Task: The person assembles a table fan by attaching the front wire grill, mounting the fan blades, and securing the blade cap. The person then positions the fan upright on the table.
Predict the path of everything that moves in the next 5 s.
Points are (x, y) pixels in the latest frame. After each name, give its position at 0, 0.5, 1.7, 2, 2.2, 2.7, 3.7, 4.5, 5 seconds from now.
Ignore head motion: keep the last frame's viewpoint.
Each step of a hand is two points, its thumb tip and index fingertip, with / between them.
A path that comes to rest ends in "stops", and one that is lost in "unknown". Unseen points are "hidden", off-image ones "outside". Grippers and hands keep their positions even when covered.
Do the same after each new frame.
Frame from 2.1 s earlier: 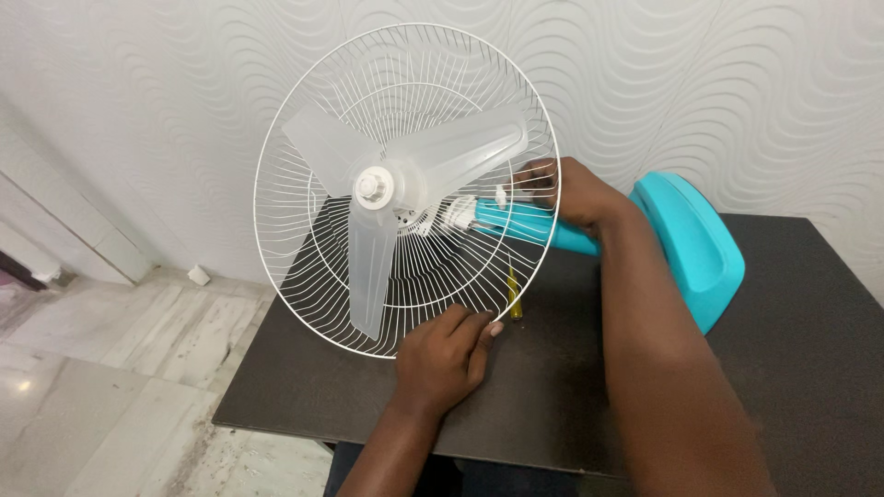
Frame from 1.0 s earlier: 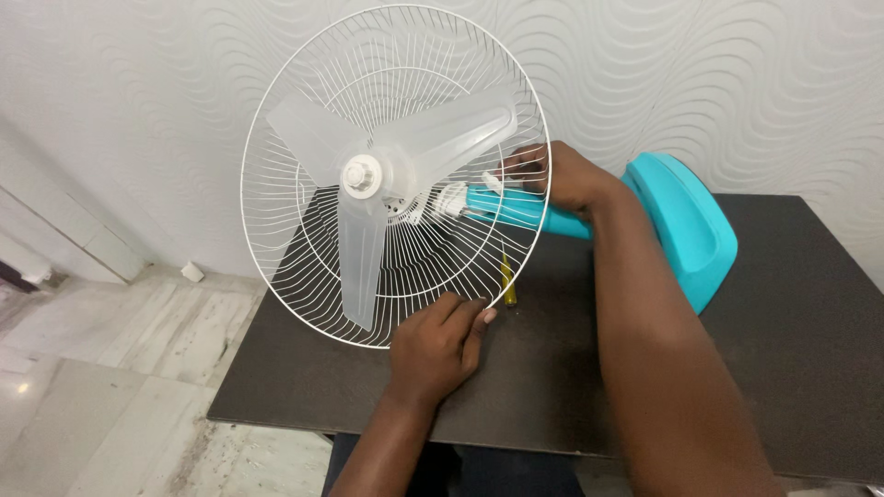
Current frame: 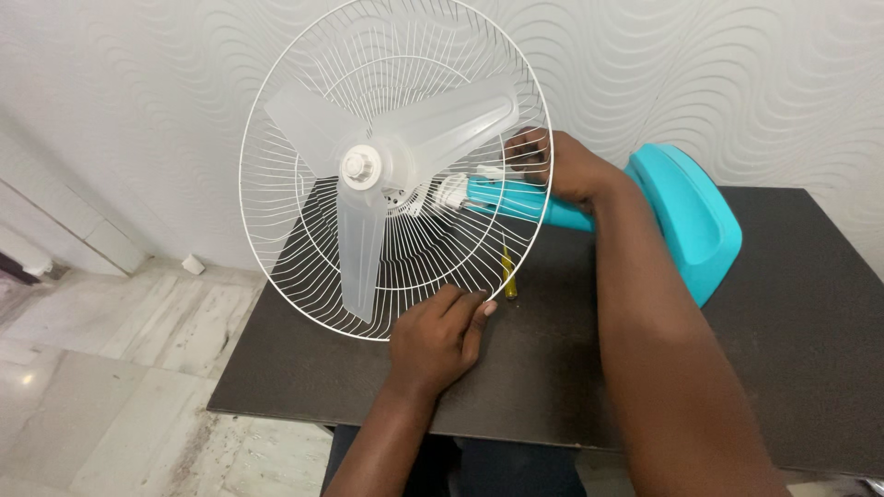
turquoise table fan with white wire grill: (437, 191) (437, 191) (440, 189) (440, 190) (440, 186) (431, 153) (522, 117) (532, 132) (543, 124)
left hand: (494, 305)/(483, 299) (494, 305)/(483, 299) (489, 305)/(480, 298) (488, 302)/(476, 308) (495, 303)/(468, 300) (464, 286)/(481, 272) (466, 204)/(446, 191) (484, 207)/(465, 187) (479, 213)/(454, 204)
right hand: (508, 178)/(505, 155) (506, 182)/(505, 163) (502, 223)/(492, 158) (499, 216)/(494, 161) (510, 203)/(494, 159) (491, 179)/(499, 129) (480, 176)/(473, 150) (490, 254)/(517, 199) (497, 269)/(527, 229)

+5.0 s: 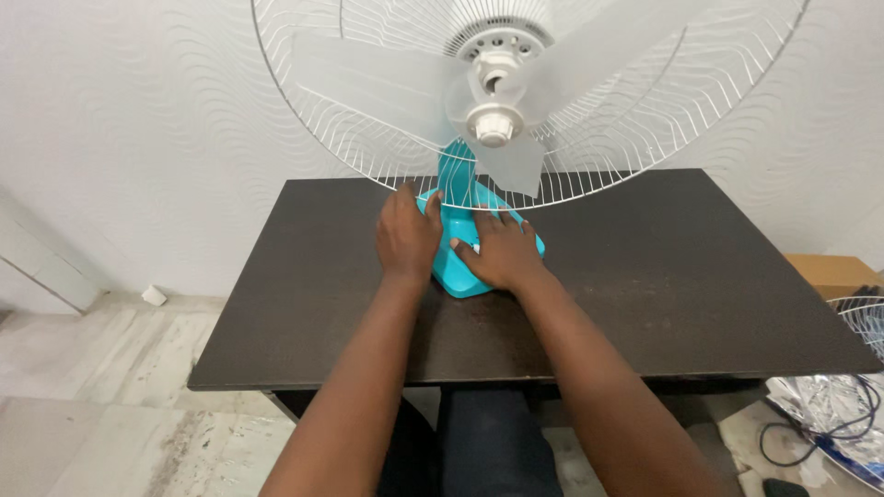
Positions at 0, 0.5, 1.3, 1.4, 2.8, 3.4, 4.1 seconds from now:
left hand: (435, 195)/(412, 190) (437, 215)/(411, 190) (447, 245)/(446, 218) (452, 251)/(456, 230) (454, 257)/(458, 244) (363, 263)/(411, 233) (353, 266)/(405, 232)
right hand: (455, 247)/(479, 212) (461, 248)/(476, 223) (470, 248)/(478, 229) (469, 248)/(479, 230) (477, 252)/(486, 233) (592, 258)/(532, 229) (595, 258)/(531, 227)

